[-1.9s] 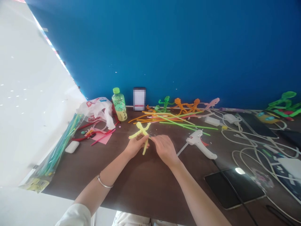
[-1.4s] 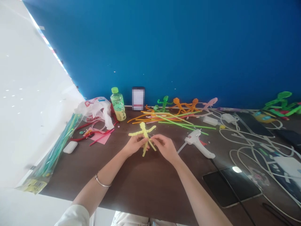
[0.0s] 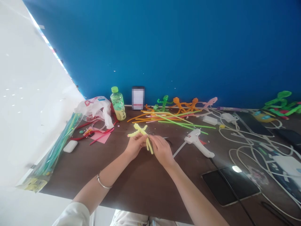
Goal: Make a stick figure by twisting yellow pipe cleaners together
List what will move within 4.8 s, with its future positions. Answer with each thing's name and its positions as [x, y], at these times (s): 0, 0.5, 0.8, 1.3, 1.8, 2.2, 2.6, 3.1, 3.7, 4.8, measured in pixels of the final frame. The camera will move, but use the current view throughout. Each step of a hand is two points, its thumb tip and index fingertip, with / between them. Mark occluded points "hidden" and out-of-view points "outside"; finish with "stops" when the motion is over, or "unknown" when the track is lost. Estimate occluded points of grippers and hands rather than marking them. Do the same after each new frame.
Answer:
yellow pipe cleaner stick figure: [144, 133] [146, 134] [145, 134] [147, 137] [152, 133] [147, 138] [147, 137] [150, 134] [146, 138] [148, 138]
left hand: [147, 135]/[147, 137] [149, 137]/[149, 138] [148, 136]/[149, 139] [149, 139]/[150, 138] [146, 136]/[147, 134] [145, 135]/[148, 135] [148, 139]/[145, 132] [143, 135]/[144, 131] [145, 138]/[144, 130] [143, 130]/[154, 139]
right hand: [153, 141]/[148, 137] [152, 137]/[152, 137] [152, 140]/[149, 138] [152, 136]/[153, 142] [162, 138]/[157, 136] [157, 141]/[151, 138] [156, 136]/[154, 140] [159, 133]/[158, 134] [157, 139]/[152, 138] [158, 142]/[150, 138]

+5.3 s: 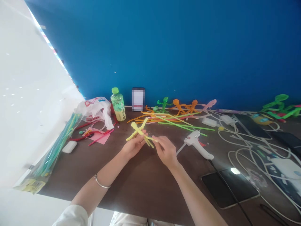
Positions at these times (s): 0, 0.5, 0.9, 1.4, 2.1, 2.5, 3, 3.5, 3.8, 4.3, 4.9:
yellow pipe cleaner stick figure: [142, 133] [141, 132] [141, 132] [141, 133] [141, 133] [144, 135] [145, 136] [145, 138] [145, 137] [144, 137] [147, 139]
left hand: [143, 135]/[143, 130] [144, 136]/[143, 130] [142, 134]/[142, 129] [145, 136]/[143, 131] [142, 135]/[141, 131] [148, 139]/[146, 134] [146, 137]/[145, 135] [147, 139]/[145, 137] [147, 137]/[144, 136] [146, 136]/[143, 136] [149, 139]/[144, 141]
right hand: [156, 142]/[151, 138] [153, 137]/[153, 140] [156, 142]/[153, 137] [153, 139]/[153, 144] [158, 136]/[160, 142] [151, 142]/[149, 139] [155, 140]/[151, 138] [153, 142]/[149, 142] [149, 144]/[151, 143] [152, 138]/[152, 139] [154, 139]/[159, 140]

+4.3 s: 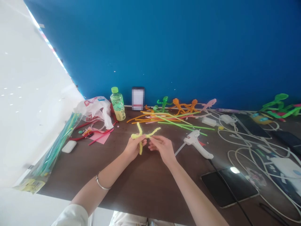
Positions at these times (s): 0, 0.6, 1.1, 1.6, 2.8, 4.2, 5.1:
right hand: [151, 138]/[151, 138] [153, 138]/[158, 139] [154, 137]/[156, 133] [152, 140]/[149, 139] [154, 134]/[151, 148] [153, 138]/[150, 136] [148, 144]/[157, 148]

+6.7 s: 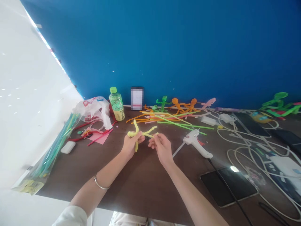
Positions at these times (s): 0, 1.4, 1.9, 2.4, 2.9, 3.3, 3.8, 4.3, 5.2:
right hand: [154, 135]/[153, 137] [153, 141]/[152, 138] [152, 143]/[150, 143] [149, 146]/[148, 147] [157, 137]/[155, 136] [153, 135]/[157, 147] [151, 138]/[153, 145] [152, 137]/[153, 139] [153, 138]/[152, 140]

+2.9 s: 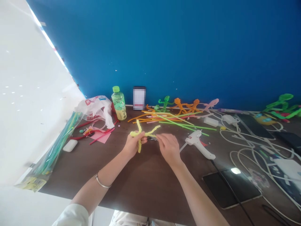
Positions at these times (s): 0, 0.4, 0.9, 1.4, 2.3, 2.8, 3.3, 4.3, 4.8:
right hand: [160, 138]/[157, 136] [156, 135]/[159, 148] [153, 139]/[155, 145] [155, 137]/[155, 139] [155, 138]/[154, 140] [157, 141]/[154, 139] [160, 137]/[158, 141] [153, 139]/[149, 138] [152, 140]/[151, 143]

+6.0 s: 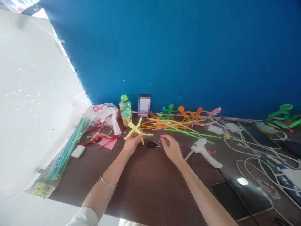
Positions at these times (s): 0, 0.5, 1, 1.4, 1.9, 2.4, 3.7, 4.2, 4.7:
yellow pipe cleaner stick figure: [138, 131] [136, 129] [138, 131] [144, 134] [149, 138] [151, 141] [151, 138] [151, 140] [145, 136]
long yellow pipe cleaner: [175, 124] [175, 123] [178, 124] [183, 144] [187, 153] [188, 152] [181, 157] [184, 155] [180, 171]
left hand: [141, 134]/[139, 129] [141, 133]/[138, 129] [142, 134]/[141, 132] [147, 139]/[146, 136] [152, 145]/[152, 141] [153, 148]/[153, 146] [151, 144]/[151, 144] [154, 147]/[153, 145] [149, 141]/[149, 140]
right hand: [162, 138]/[160, 136] [153, 121]/[153, 121] [158, 116]/[153, 111] [157, 139]/[151, 137] [161, 145]/[155, 144] [159, 146]/[157, 146] [157, 149]/[152, 148] [160, 144]/[158, 144] [154, 147]/[151, 148]

